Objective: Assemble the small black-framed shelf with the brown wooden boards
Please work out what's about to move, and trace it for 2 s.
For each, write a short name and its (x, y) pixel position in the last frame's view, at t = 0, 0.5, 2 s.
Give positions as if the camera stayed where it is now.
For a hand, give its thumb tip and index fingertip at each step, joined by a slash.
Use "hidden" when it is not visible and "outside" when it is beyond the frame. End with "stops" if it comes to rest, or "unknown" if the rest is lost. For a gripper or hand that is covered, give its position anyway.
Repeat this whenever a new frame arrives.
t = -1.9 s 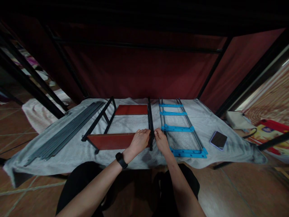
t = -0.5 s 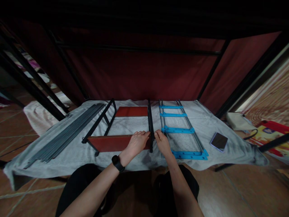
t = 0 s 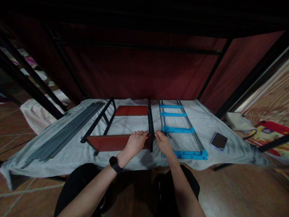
left hand: (146, 137)/(148, 134) (146, 138)/(148, 133) (80, 136)/(82, 141)

